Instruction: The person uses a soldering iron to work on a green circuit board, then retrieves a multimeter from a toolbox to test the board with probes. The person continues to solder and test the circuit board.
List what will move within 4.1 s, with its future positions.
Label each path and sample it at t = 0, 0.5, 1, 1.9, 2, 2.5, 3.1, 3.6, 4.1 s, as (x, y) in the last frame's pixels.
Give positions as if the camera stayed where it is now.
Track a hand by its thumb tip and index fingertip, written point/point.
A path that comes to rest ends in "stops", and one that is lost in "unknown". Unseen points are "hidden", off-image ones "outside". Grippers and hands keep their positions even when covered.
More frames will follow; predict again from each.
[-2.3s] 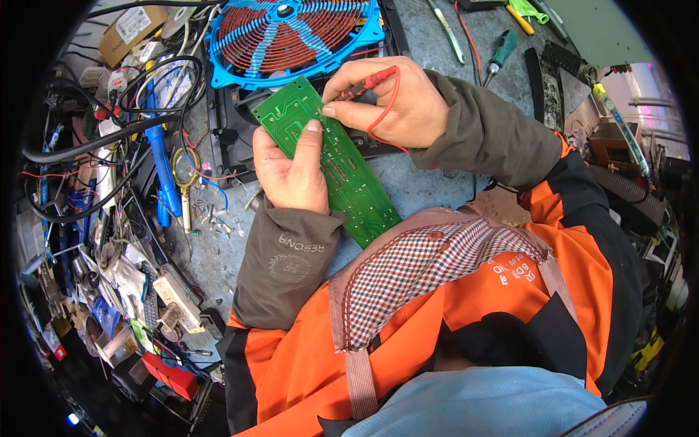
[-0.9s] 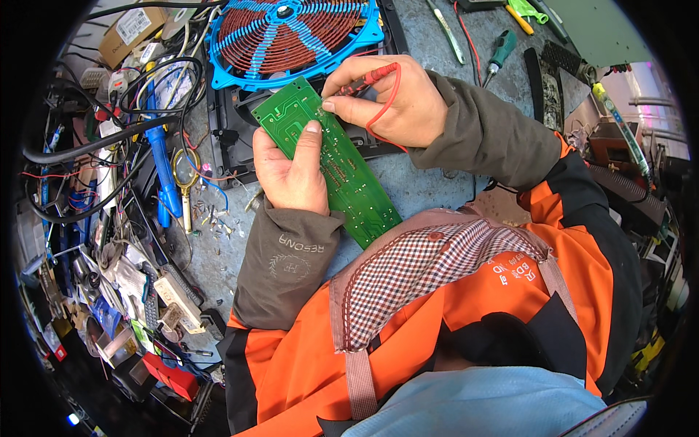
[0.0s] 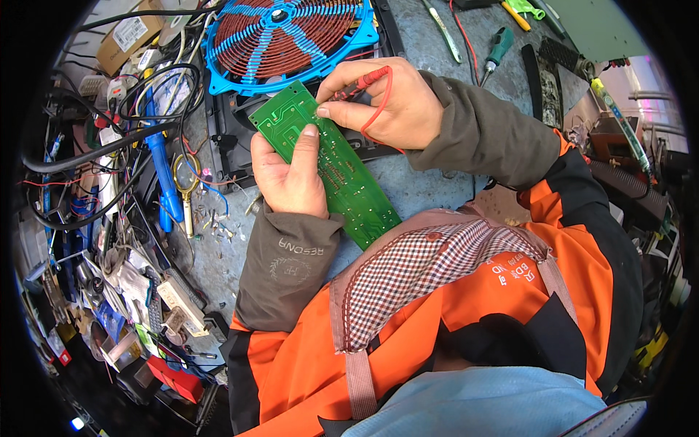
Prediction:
red multimeter probe: (358, 84) (360, 83) (382, 17) (382, 17) (382, 17) (382, 17) (382, 17) (382, 17) (385, 13)
white and green toothbrush: (442, 31) (442, 31) (417, 54) (367, 107) (350, 98) (360, 82) (410, 56) (447, 40) (447, 40)
left hand: (307, 128)/(294, 114) (309, 128)/(296, 115) (305, 129)/(290, 113) (310, 133)/(291, 118) (312, 132)/(291, 117) (308, 133)/(292, 115) (299, 144)/(289, 116) (327, 171)/(282, 135) (316, 157)/(297, 135)
right hand: (326, 111)/(325, 103) (330, 112)/(327, 101) (429, 18)/outside (385, 91)/(359, 89) (380, 85)/(354, 86) (381, 83)/(364, 76) outside (449, 13)/(442, 4) (405, 2)/(413, 0)

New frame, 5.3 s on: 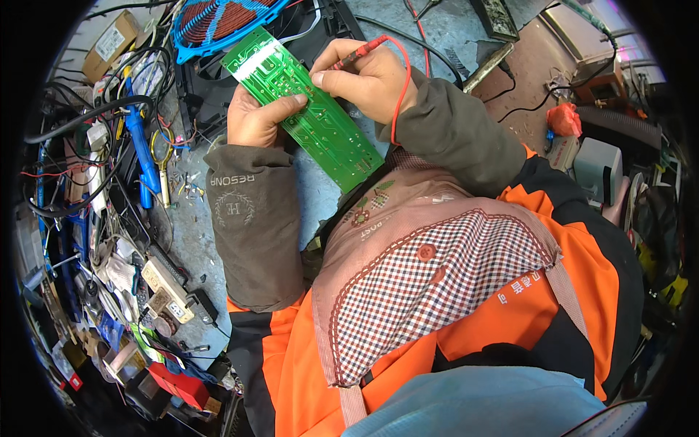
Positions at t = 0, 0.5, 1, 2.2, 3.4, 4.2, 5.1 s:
red multimeter probe: (354, 56) (343, 52) (337, 50) (339, 45) stops

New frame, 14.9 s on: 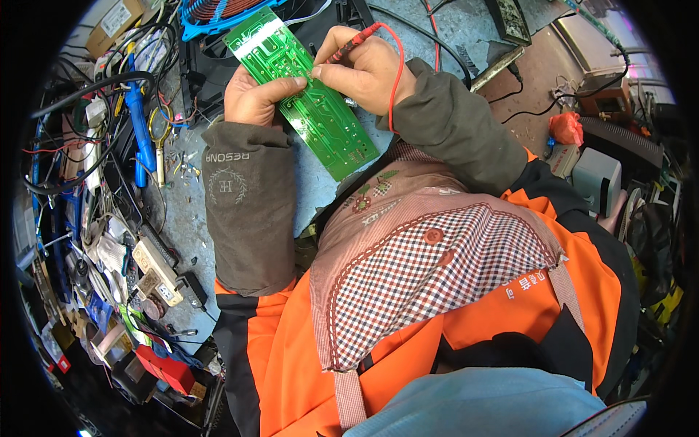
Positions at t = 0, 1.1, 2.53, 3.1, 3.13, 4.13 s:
left hand: (298, 81)/(290, 53) (296, 78)/(288, 52) (298, 79)/(284, 53) (291, 68)/(276, 48) (288, 66)/(275, 47) (283, 64)/(278, 48)
right hand: (317, 73)/(320, 70) (316, 68)/(318, 67) (311, 70)/(311, 66) (309, 68)/(310, 66) (308, 68)/(309, 65) (305, 59)/(308, 62)

